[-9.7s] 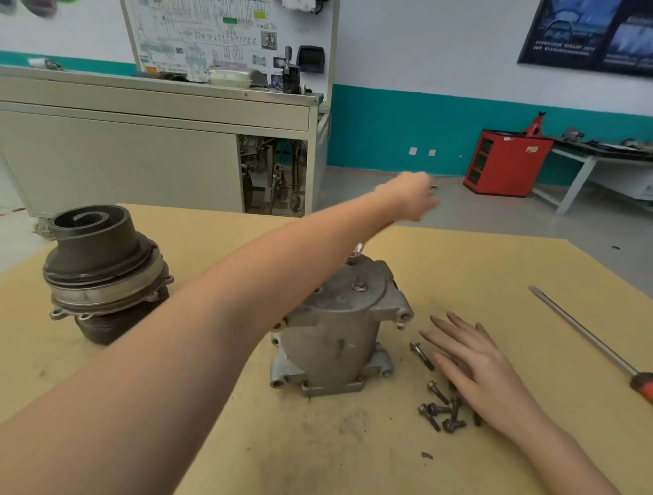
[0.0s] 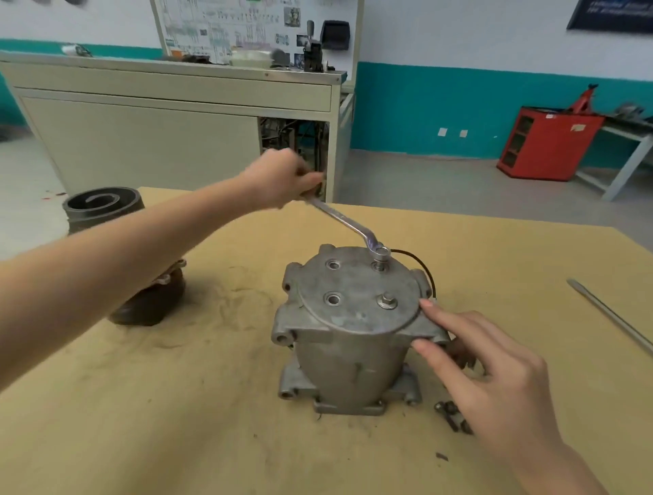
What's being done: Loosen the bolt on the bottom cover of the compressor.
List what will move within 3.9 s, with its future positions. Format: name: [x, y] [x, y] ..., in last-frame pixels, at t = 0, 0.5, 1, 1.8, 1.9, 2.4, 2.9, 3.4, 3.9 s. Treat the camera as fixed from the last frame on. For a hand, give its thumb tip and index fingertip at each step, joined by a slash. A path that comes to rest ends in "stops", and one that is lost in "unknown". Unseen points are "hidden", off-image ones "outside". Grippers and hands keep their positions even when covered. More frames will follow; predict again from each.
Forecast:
silver offset ring wrench: [337, 215] [359, 211] [381, 208] [317, 186] [317, 193] [334, 220] [336, 235] [310, 246] [314, 256]
steel flange bolt: [380, 264] [379, 264] [378, 263] [448, 218] [472, 278] hidden hidden hidden hidden

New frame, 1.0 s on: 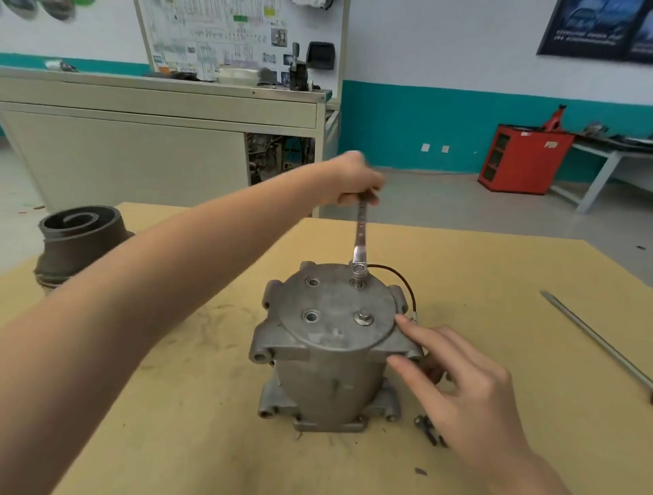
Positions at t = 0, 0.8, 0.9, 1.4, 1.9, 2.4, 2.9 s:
silver offset ring wrench: [361, 225] [297, 205] [297, 212] [313, 239] [315, 252] [290, 263] [293, 274]
steel flange bolt: [359, 279] [420, 236] [446, 293] hidden hidden hidden hidden
left hand: [380, 196]/[374, 204] [225, 160]/[229, 172] [224, 163]/[226, 174] [245, 179]/[244, 192] [256, 192]/[255, 207] [233, 199]/[236, 211] [236, 207]/[243, 225]
right hand: [391, 354]/[388, 320] [428, 214]/[426, 208] [449, 271]/[442, 274] [434, 357]/[428, 345] [445, 347]/[439, 335] [365, 356]/[387, 272] [371, 356]/[382, 280]

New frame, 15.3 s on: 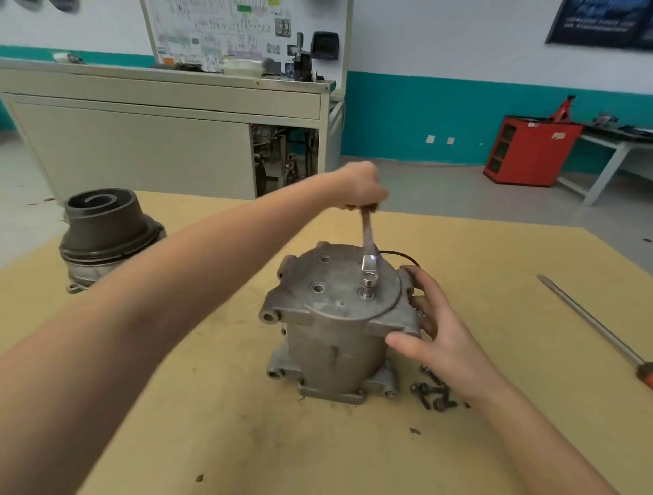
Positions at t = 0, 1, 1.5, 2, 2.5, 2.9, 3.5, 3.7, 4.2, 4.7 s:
silver offset ring wrench: [367, 238] [290, 223] [300, 223] [306, 217] [301, 221] [382, 225] [380, 355] stops
gray aluminum compressor housing: [339, 325] [339, 325] [339, 325] [339, 325] [273, 301] [276, 297] [276, 297] [276, 297] [309, 309] [322, 335]
dark scroll and pulley assembly: [109, 240] [109, 240] [109, 240] [109, 240] [109, 240] [109, 240] [118, 255] [119, 256] [148, 276] [187, 310]
steel flange bolt: [367, 289] [364, 286] [478, 336] [457, 374] stops
left hand: [383, 196]/[374, 212] [199, 171]/[185, 195] [203, 175]/[189, 199] [209, 185]/[200, 210] [196, 197]/[191, 224] [281, 199]/[303, 251] [114, 228]/[107, 200] [129, 231]/[110, 201] [165, 249]/[145, 215] [198, 290]/[179, 232]
right hand: [383, 342]/[401, 266] [354, 287]/[354, 274] [464, 318]/[466, 315] [379, 345]/[405, 240] [287, 304]/[318, 220] [390, 194]/[373, 221] [367, 277]/[390, 292] [282, 289]/[296, 214] [341, 311]/[328, 241] [366, 342]/[342, 261]

